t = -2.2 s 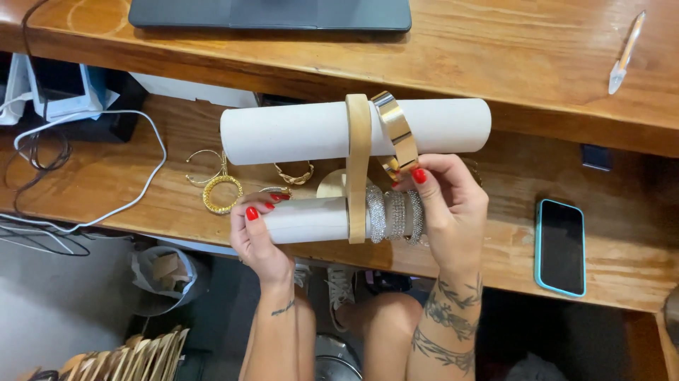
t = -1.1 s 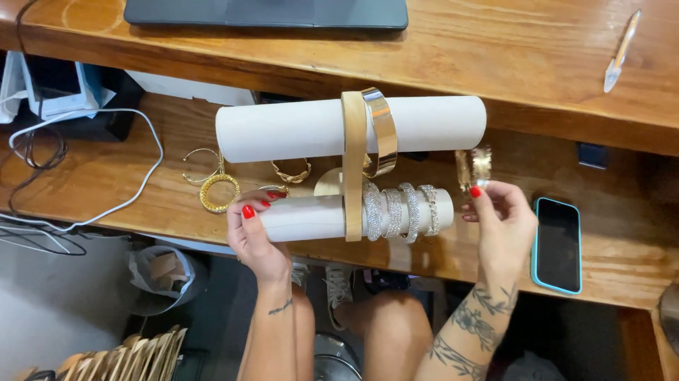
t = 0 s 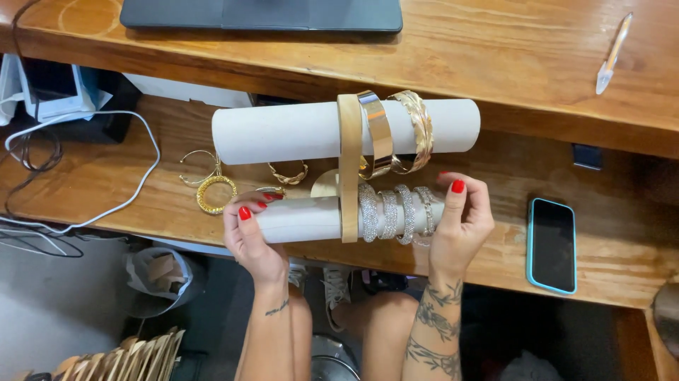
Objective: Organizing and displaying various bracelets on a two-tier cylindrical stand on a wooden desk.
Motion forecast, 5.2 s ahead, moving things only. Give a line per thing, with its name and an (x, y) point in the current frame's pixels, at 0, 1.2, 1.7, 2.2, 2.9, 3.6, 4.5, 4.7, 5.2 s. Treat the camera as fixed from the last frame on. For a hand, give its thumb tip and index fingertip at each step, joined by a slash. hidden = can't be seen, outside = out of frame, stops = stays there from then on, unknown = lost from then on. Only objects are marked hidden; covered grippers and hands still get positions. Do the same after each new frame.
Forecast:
wide hammered gold cuff: hidden (210, 129) (250, 135) (292, 129) (312, 136) stops
chunky gold chain bracelet: (287, 171) (287, 171) (287, 171) (287, 171) (287, 171) (204, 123) (221, 132) (231, 129) (250, 133)
left hand: (240, 208)/(260, 214) (216, 125)/(188, 110) (227, 127)/(218, 98) (296, 122)/(269, 81) (209, 115)/(214, 117) (183, 110)/(198, 103) (267, 157)/(206, 94) (265, 156)/(206, 98) (281, 165)/(240, 99)
right hand: (461, 179)/(446, 174) (474, 184)/(435, 199) (473, 184)/(433, 198) (467, 189)/(431, 198) (473, 186)/(431, 200) (473, 184)/(431, 198) (468, 187)/(431, 196) stops

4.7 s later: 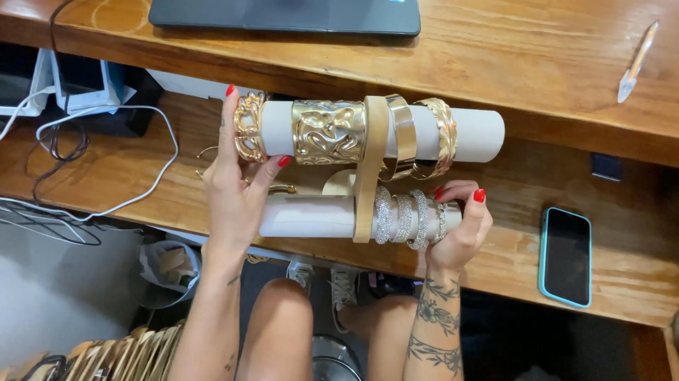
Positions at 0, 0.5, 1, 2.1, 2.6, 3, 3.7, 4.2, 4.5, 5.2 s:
chunky gold chain bracelet: (250, 127) (268, 132) stops
beaded gold bracelet: (234, 192) (234, 192) (234, 192) (252, 220) (267, 219) (284, 221) (344, 219) stops
thin gold knot bracelet: (210, 162) (210, 162) (210, 162) (210, 162) (210, 162) (210, 162) (210, 162) (210, 162) (213, 158) (256, 220)
left hand: (282, 154)/(228, 96) (297, 163)/(261, 98) (239, 194)/(205, 146) (247, 236)/(249, 237) (269, 238)/(250, 220) (281, 238)/(263, 195) (345, 238)/(319, 209) (227, 196)/(214, 174) (234, 166)/(219, 161) (253, 239)/(256, 231)

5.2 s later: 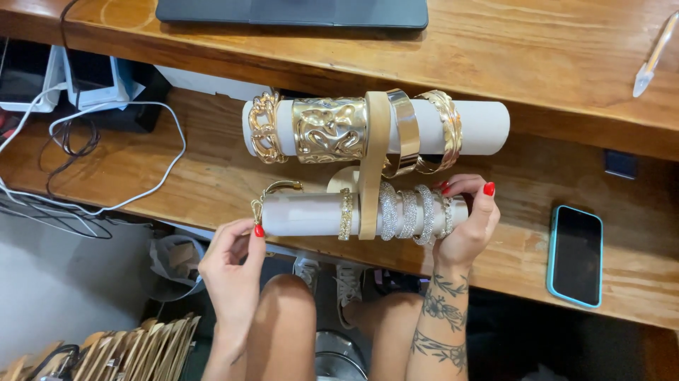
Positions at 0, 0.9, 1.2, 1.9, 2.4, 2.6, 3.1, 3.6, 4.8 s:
thin gold knot bracelet: (258, 212) (302, 215) (318, 221) stops
multi-strand gold bracelet: (280, 188) (280, 188) (280, 188) (289, 187) (280, 188) (249, 207) (263, 217) (264, 215) (296, 219)
left hand: (258, 232)/(260, 224) (304, 238)/(297, 226) (313, 252)/(313, 238) (265, 228)/(259, 203) (273, 220)/(274, 211) (244, 211)/(247, 212) (267, 235)/(261, 243) (280, 235)/(262, 220) (284, 209)/(277, 184)

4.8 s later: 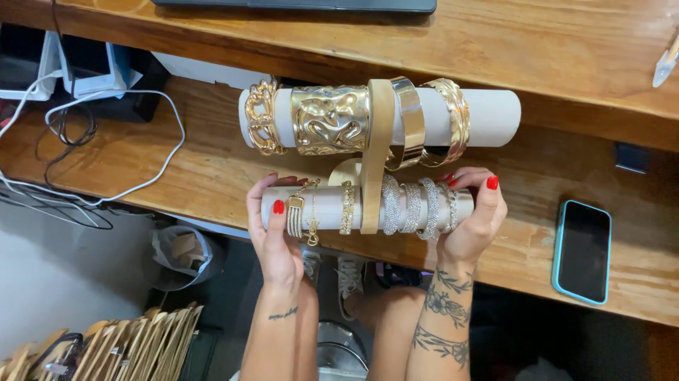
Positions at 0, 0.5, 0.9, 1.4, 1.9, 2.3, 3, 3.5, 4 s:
braided gold bangle: (451, 123) (451, 123) (451, 123) (451, 123) (451, 123) (448, 126) (529, 166) (525, 181) (518, 185)
small rhinestone link bracelet: (452, 208) (451, 207) (451, 209) (489, 195) (478, 210) stops
left hand: (283, 203)/(276, 176) (276, 193)/(284, 181) (271, 192)/(288, 187) (273, 194)/(291, 193) stops
right hand: (493, 179)/(450, 189) (456, 203)/(443, 173) (439, 223)/(446, 176) (474, 193)/(494, 171) (480, 183)/(483, 170) (434, 168)/(444, 160) (507, 192)/(511, 186) (512, 195)/(515, 192) (522, 177)/(525, 169)

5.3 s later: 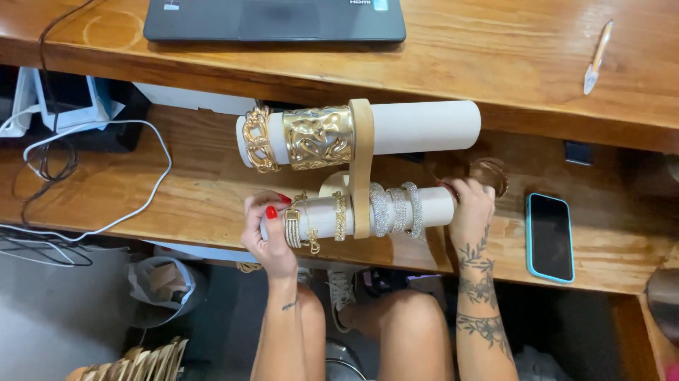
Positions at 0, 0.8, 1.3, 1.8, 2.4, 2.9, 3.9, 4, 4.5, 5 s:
thin gold knot bracelet: (311, 224) (311, 224) (311, 224) (311, 224) (311, 224) (309, 225) (310, 224) (310, 224) (243, 206) (255, 197)
multi-strand gold bracelet: (293, 224) (292, 223) (278, 223) (225, 201) (189, 197) stops
left hand: (271, 209)/(288, 209) (302, 231)/(283, 194) (293, 232)/(266, 189) (240, 188)/(234, 181) (292, 229)/(260, 175) (308, 238)/(273, 172) (315, 240)/(259, 169) (315, 239)/(259, 170) (253, 214)/(220, 185) (273, 210)/(250, 175)
right hand: (446, 185)/(444, 183) (462, 207)/(428, 178) (443, 197)/(430, 189) stops

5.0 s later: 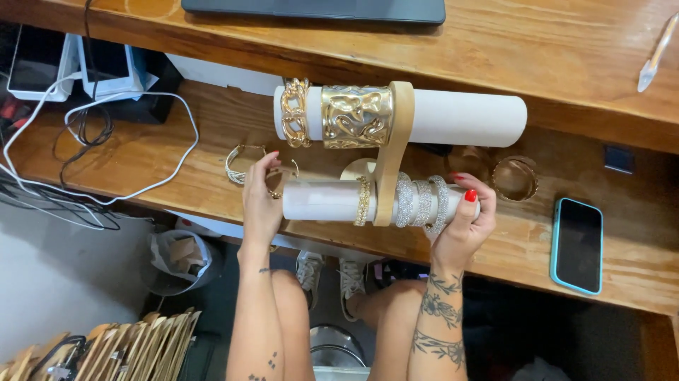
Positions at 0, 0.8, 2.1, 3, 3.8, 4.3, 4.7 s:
two-tier bracelet stand: (392, 156) (389, 156) (389, 155) (381, 154) (366, 161) (380, 160) (379, 161)
chunky gold chain bracelet: (295, 112) (295, 112) (295, 112) (277, 109) (234, 118) (227, 103) hidden
beaded gold bracelet: (363, 201) (360, 207) (302, 177) (299, 174) (299, 174) (299, 174) hidden
thin gold knot bracelet: (280, 177) (267, 168) stops
left hand: (295, 191)/(276, 154) (360, 230)/(369, 182) (296, 207)/(287, 174) (297, 109)/(297, 77) (212, 110)/(248, 86) (182, 73)/(234, 73) (329, 132)/(314, 128)
right hand: (472, 190)/(458, 181) (470, 190)/(458, 181) (469, 191)/(456, 181) (461, 192)/(451, 182) (451, 195)/(436, 197) (461, 196)/(444, 199) (462, 196)/(446, 199)

